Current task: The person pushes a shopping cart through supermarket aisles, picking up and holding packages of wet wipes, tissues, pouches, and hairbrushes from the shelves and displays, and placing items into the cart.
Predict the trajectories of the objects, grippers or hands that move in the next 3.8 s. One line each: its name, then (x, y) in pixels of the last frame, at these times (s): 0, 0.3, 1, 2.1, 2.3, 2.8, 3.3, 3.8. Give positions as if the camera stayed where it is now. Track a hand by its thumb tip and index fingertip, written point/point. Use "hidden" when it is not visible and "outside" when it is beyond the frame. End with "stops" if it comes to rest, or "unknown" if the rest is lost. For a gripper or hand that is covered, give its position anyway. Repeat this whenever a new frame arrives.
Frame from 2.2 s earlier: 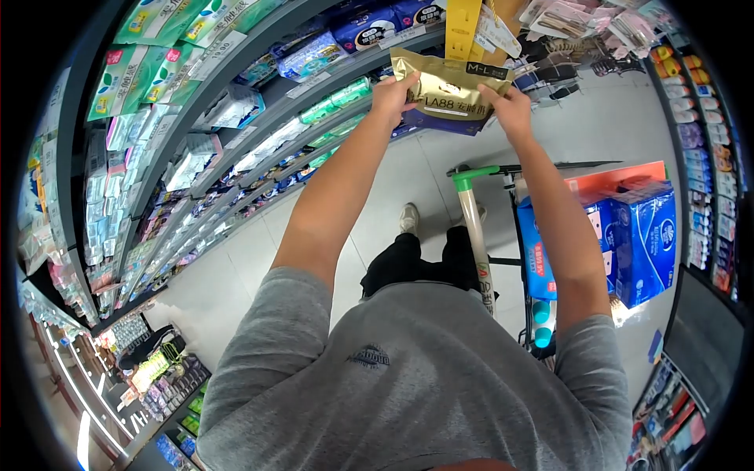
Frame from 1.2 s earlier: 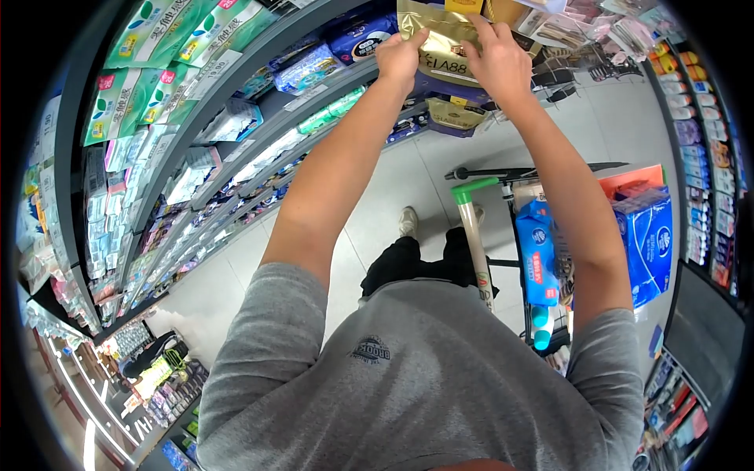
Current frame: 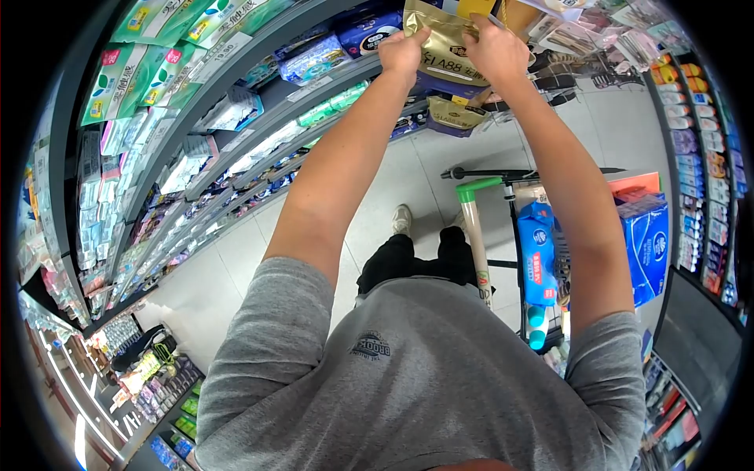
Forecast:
gold and purple pouch: (448, 49) (449, 51) (451, 60) (438, 84) (433, 84) (432, 82) (439, 77) (442, 69)
left hand: (428, 30)/(427, 33) (429, 31)/(427, 33) (431, 41)/(430, 45) (410, 66)/(408, 70) (406, 66)/(405, 69) (403, 64)/(401, 70) (406, 61)/(404, 66) (405, 46)/(405, 50)
right hand: (466, 34)/(472, 16) (466, 37)/(472, 13) (463, 44)/(477, 14) (466, 21)/(481, 17) (460, 22)/(478, 19) (444, 25)/(448, 28) (457, 26)/(460, 38) (445, 32)/(450, 40)

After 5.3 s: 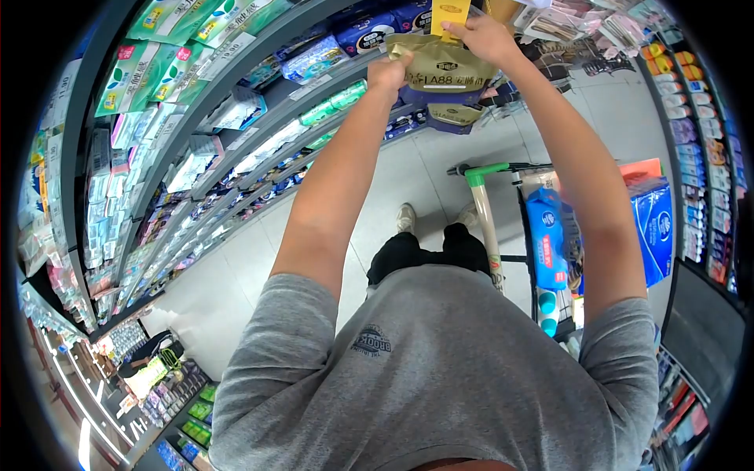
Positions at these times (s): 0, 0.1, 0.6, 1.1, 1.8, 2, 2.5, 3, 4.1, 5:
gold and purple pouch: (443, 69) (442, 64) (448, 56) (448, 56) (448, 56) (448, 56) (448, 56) (448, 56) (448, 56) (440, 52)
shopping cart with green-ended handle: (568, 243) (568, 243) (568, 243) (573, 251) (561, 269) (562, 268) (558, 258) (545, 258) (576, 249) (584, 239)
left hand: (414, 55)/(408, 60) (412, 60)/(404, 64) (360, 275)/(349, 279) (343, 185)/(346, 187) (503, 211)/(513, 193) (504, 211)/(512, 189) (478, 208)/(487, 181) (458, 215)/(457, 191) (498, 210)/(493, 194) (474, 101)/(466, 89)
right hand: (444, 31)/(459, 35) (452, 28)/(469, 26) (463, 230)/(469, 236) (478, 231)/(493, 226) (521, 341)/(529, 338) (546, 369)/(548, 374) (521, 362)/(514, 366) (501, 362)/(498, 366) (549, 361)/(546, 362) (469, 50)/(473, 30)

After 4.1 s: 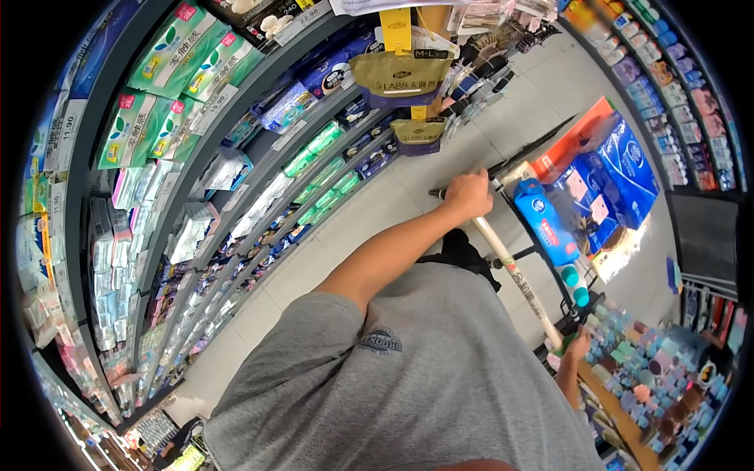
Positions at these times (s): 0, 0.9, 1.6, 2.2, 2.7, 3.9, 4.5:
gold and purple pouch: (402, 77) (393, 75) (403, 80) (424, 124) (417, 109) (419, 111) (407, 96)
shopping cart with green-ended handle: (568, 208) (570, 193) stops
left hand: (486, 196)/(478, 184) (435, 105)/(425, 99) (393, 42)/(388, 39) (387, 88)/(376, 82) (405, 75)/(403, 77) (415, 84)/(407, 91) (372, 240)/(369, 244)
right hand: (583, 324)/(581, 327) (417, 64)/(416, 46) (412, 51)/(412, 50) (437, 98)/(436, 98) (433, 89)/(432, 89) (427, 88)/(429, 88) (453, 173)/(453, 172)

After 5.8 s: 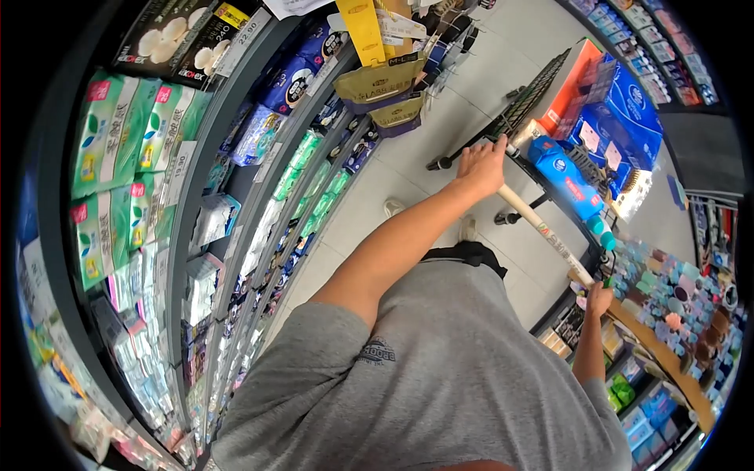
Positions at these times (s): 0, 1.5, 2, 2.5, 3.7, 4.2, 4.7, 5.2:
shopping cart with green-ended handle: (571, 159) (596, 182) (594, 187) (584, 174) (584, 175) (581, 151) (577, 134) (574, 137)
left hand: (497, 166)/(505, 139) (501, 178)/(490, 171) (505, 181)/(491, 172) unknown
right hand: (600, 280)/(605, 286) (602, 277)/(599, 277) (602, 278)/(600, 277) (603, 278)/(601, 277) (604, 275)/(600, 278) (599, 266)/(596, 267) (601, 252)/(599, 253) (625, 248)/(630, 251)

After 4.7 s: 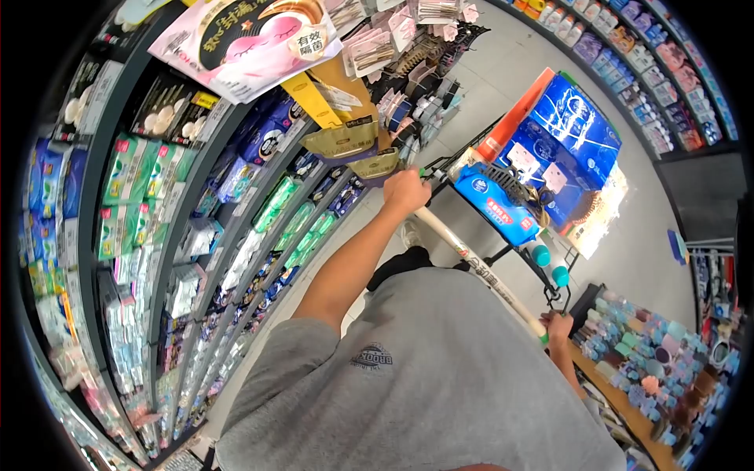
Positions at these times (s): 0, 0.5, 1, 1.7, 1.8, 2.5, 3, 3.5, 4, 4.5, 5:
gray hair claw clip with pink tag: (509, 177) (509, 177) (513, 176) (504, 150) (483, 134) (401, 92) (397, 92) (392, 85) stops
brown hair claw clip with pale tag: (541, 197) (541, 197) (541, 197) (541, 197) (541, 197) (541, 197) (541, 197) (541, 197) (541, 194) (536, 197) (461, 104)
left hand: (424, 184)/(414, 179) (424, 181)/(420, 169) (507, 180)/(508, 153) (502, 156)/(503, 141) (487, 136)/(489, 123) (398, 89)/(400, 90) (398, 103)/(388, 100) (481, 152)/(482, 149) (549, 194)/(548, 173) (545, 172)/(545, 174) (452, 89)/(455, 88)
right hand: (553, 311)/(550, 312) (578, 308)/(585, 311) (531, 166)/(544, 165) (512, 140)/(519, 133) (491, 120)/(495, 116) (406, 81)/(409, 81) (412, 89)/(416, 79) (591, 163)/(586, 163) (563, 189)/(562, 195) (555, 175)/(551, 182) (462, 79)/(462, 84)

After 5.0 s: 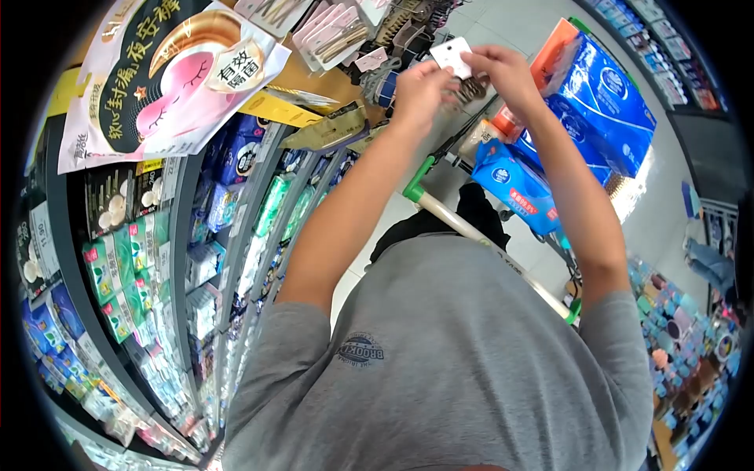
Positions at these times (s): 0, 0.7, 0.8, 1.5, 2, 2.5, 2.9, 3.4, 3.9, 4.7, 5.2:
shopping cart with green-ended handle: (542, 167) (542, 167) (542, 167) (548, 157) (554, 163) (550, 166) (546, 196) (541, 219) (539, 233) (531, 250) (518, 288)
brown hair claw clip with pale tag: (462, 77) (435, 35) (436, 33) (406, 34) (406, 34) (406, 34) (406, 34) (406, 34) (406, 34) hidden hidden
left hand: (452, 70)/(456, 65) (433, 41)/(435, 22) (438, 37)/(437, 22) (439, 158)/(429, 146) (456, 167)/(445, 149) (458, 194)/(447, 176) (457, 233)/(441, 218) (454, 275)/(439, 260) (453, 290)/(439, 277) (450, 331)/(439, 319) (441, 368)/(432, 359)
right hand: (464, 55)/(464, 58) (433, 14)/(432, 19) (436, 16)/(434, 22) (546, 144)/(542, 140) (593, 285)/(600, 289) (592, 286)/(584, 294) (589, 300)/(583, 302) (584, 313)/(583, 316) (584, 324)/(586, 325) (575, 338)/(579, 338) (560, 364)/(566, 362)

